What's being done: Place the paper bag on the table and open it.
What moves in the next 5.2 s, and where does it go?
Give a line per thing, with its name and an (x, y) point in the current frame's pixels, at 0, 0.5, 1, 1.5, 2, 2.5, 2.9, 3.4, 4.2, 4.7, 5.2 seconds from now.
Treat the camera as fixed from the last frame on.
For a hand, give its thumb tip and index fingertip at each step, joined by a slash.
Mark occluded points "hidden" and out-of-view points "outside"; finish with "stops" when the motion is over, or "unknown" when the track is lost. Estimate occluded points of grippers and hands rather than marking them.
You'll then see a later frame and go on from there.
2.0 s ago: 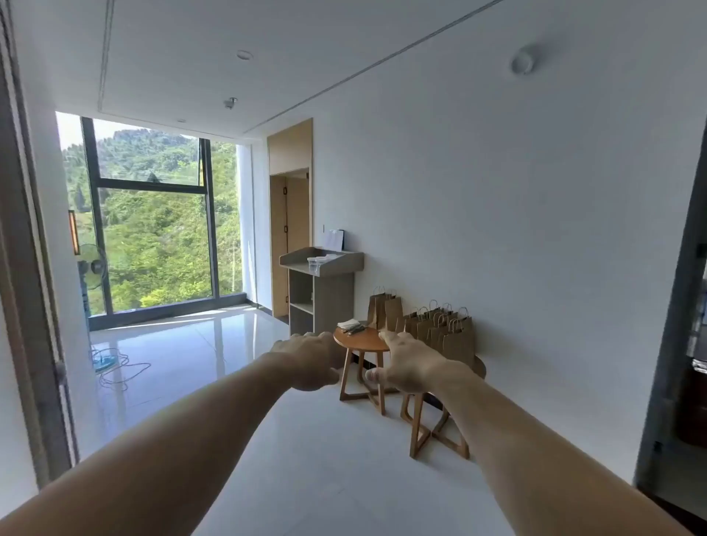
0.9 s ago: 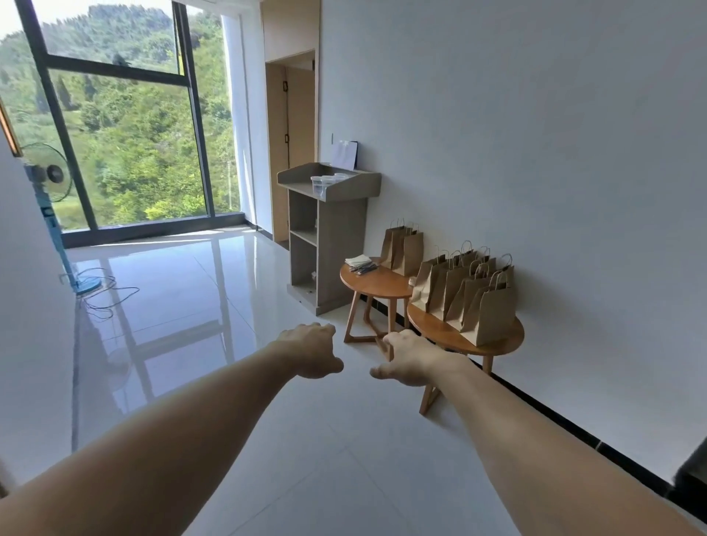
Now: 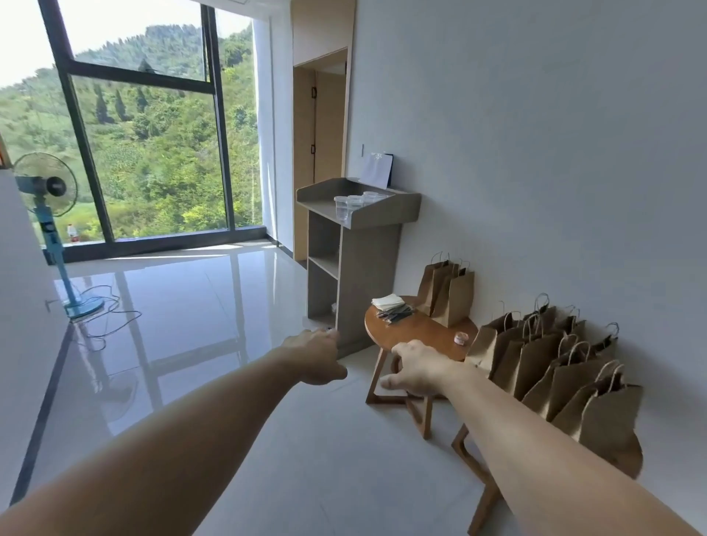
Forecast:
brown paper bag: (456, 298) (456, 298) (456, 298) (456, 298) (456, 298) (456, 298) (454, 295) (451, 292) (431, 302) (426, 299) (422, 277)
left hand: (343, 365)/(336, 338) (345, 293)/(342, 280) (361, 261)/(357, 253) (369, 244)/(371, 239) (402, 242)/(406, 238) (433, 256)/(434, 256) (449, 271)/(448, 272) (452, 273)/(444, 275) (424, 292)/(421, 293) (416, 290)/(417, 292) (432, 276)/(436, 270)
right hand: (379, 380)/(394, 350) (366, 306)/(377, 294) (371, 271)/(380, 264) (377, 256)/(388, 252) (408, 251)/(418, 250) (437, 262)/(448, 266) (455, 272)/(456, 277) (455, 278)/(451, 278) (436, 295)/(439, 299) (437, 301)/(440, 302) (428, 279)/(445, 284)

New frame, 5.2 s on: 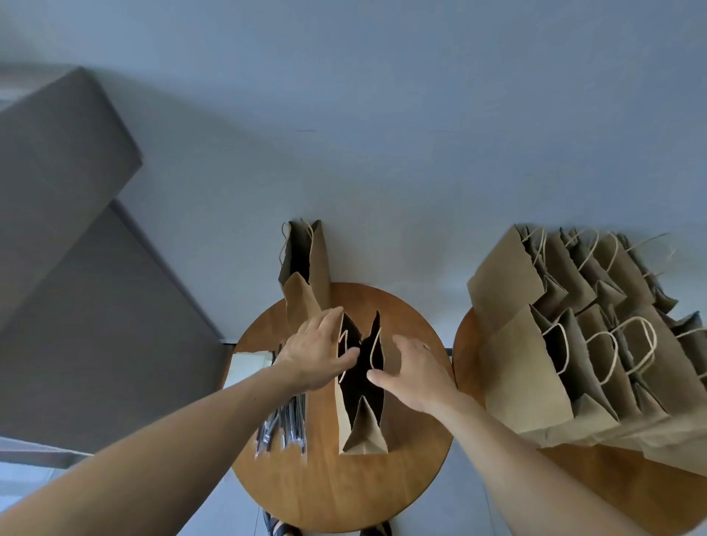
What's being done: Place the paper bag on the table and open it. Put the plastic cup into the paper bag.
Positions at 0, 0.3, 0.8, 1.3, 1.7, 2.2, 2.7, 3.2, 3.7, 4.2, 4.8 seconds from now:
clear lidded plastic cup: outside outside outside outside outside outside outside (86, 115) (341, 267) (357, 308) (373, 371)
left hand: (359, 346)/(339, 305) (324, 281)/(311, 248) (45, 157)/(18, 107) outside outside outside outside (38, 84)/(21, 33) (320, 330)/(318, 308) (366, 381)/(340, 369) (319, 373)/(320, 379)
right hand: (366, 368)/(390, 333) (344, 305)/(361, 269) (106, 194)/(131, 144) outside outside outside outside outside/(65, 9) (316, 270)/(347, 214) (344, 323)/(362, 273) (379, 397)/(364, 341)

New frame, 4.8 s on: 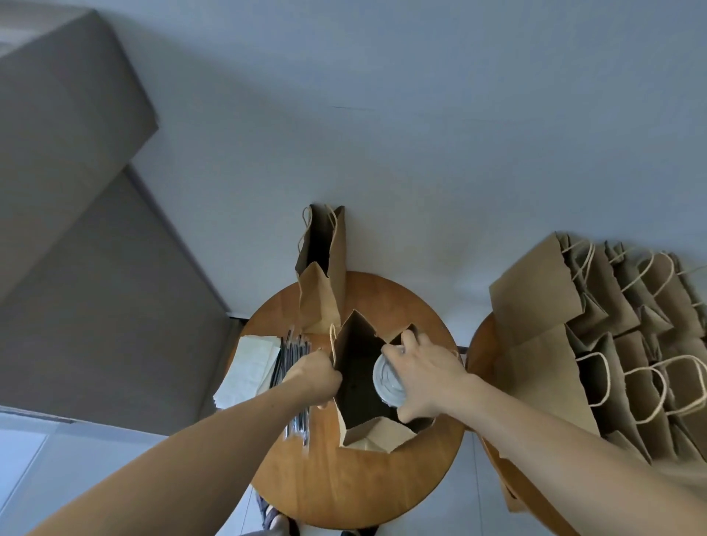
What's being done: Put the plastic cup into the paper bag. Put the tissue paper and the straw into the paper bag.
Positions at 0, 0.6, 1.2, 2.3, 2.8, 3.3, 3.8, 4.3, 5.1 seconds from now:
brown paper bag: (370, 396) (383, 401) (393, 395) (386, 389) stops
clear lidded plastic cup: (390, 380) (360, 392) (362, 398) (375, 387) stops
white tissue paper: (247, 371) (247, 371) (247, 371) (247, 371) (247, 371) (247, 371) (247, 367) (251, 362) (252, 353)
wrapped black straw: (299, 379) (299, 379) (299, 379) (299, 379) (299, 379) (299, 379) (299, 379) (299, 379) (302, 350)
left hand: (331, 373)/(332, 379) (332, 384)/(335, 385) (327, 383)/(334, 392) (299, 322)/(290, 305) (221, 357)/(218, 345) (227, 360)/(224, 355) (225, 357)/(221, 350) (241, 354)/(244, 355) (241, 338)/(246, 337)
right hand: (395, 410)/(383, 346) (362, 405)/(362, 361) (374, 408)/(359, 366) (339, 323)/(340, 299) (256, 360)/(267, 368) (259, 365)/(266, 373) (261, 360)/(261, 363) (275, 350)/(275, 351) (301, 351)/(304, 359)

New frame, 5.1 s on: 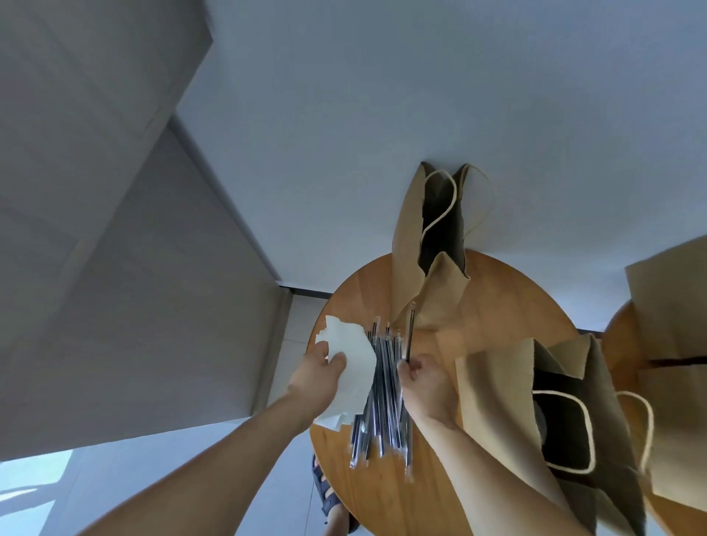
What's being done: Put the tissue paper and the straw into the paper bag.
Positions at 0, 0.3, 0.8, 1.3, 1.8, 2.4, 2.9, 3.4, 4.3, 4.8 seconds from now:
brown paper bag: (547, 431) (547, 431) (547, 431) (547, 431) (544, 443) (560, 443) (568, 445) (565, 443) (594, 457) (586, 461)
white tissue paper: (349, 367) (365, 340) (439, 299) outside (601, 332) (564, 405) (550, 432) (519, 432) (542, 436) (542, 436)
wrapped black straw: (408, 359) (393, 341) (443, 312) outside (616, 332) (568, 399) (567, 412) (508, 410) (553, 453) hidden
left hand: (337, 350)/(338, 344) (354, 335)/(367, 342) (450, 282)/(454, 270) (672, 326)/(651, 289) (527, 385)/(529, 391) (517, 372)/(522, 387) (521, 379)/(518, 392) (515, 385)/(514, 392) (501, 371)/(496, 368) (609, 507)/(557, 409)
right hand: (405, 359)/(408, 369) (386, 344)/(386, 346) (439, 301)/(501, 252) outside (615, 321)/(616, 319) (598, 441)/(599, 436) (565, 445)/(577, 450) (512, 414)/(512, 422) outside/(684, 363) (602, 396)/(566, 411)

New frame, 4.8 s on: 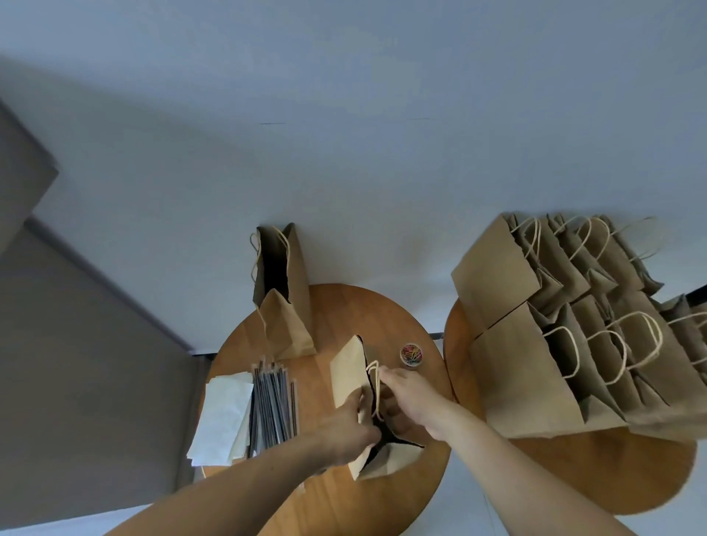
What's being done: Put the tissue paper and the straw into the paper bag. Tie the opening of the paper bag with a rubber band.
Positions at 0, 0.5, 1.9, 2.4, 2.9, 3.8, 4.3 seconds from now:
brown paper bag: (372, 411) (376, 406) (362, 401) (370, 414) (380, 401) (386, 392) (387, 398)
left hand: (378, 435)/(363, 384) (387, 475)/(354, 429) (365, 418)/(352, 420) (339, 391)/(344, 393) (366, 372)/(355, 383) (369, 363)/(368, 366) (368, 368)/(362, 375)
right hand: (378, 364)/(368, 383) (392, 388)/(389, 405) (389, 414)/(375, 387) (385, 390)/(400, 393) (416, 338)/(413, 346) (416, 352)/(416, 359) (413, 326)/(415, 325)

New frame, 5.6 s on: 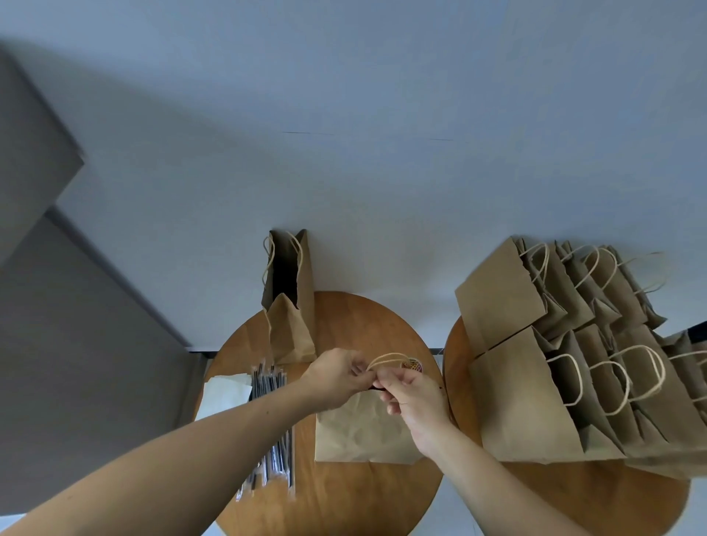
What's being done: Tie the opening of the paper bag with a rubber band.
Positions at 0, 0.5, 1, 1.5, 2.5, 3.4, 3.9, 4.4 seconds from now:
brown paper bag: (365, 425) (373, 422) (376, 426) (375, 426) (376, 434) (378, 427) (288, 411) hidden
orange paper clip: (376, 379) (390, 377) (385, 389) (384, 388) (380, 401) (377, 397) (271, 354) hidden
left hand: (377, 372)/(372, 377) (375, 392)/(373, 366) (377, 392)/(374, 391) (380, 385)/(370, 395) (375, 397)/(368, 399) (323, 407)/(327, 408) (187, 411)/(202, 408) unknown
right hand: (378, 371)/(373, 379) (387, 372)/(380, 359) (390, 379)/(385, 379) (384, 378)/(383, 382) (378, 398)/(383, 400) (421, 400)/(423, 394) (347, 338)/(348, 345) unknown

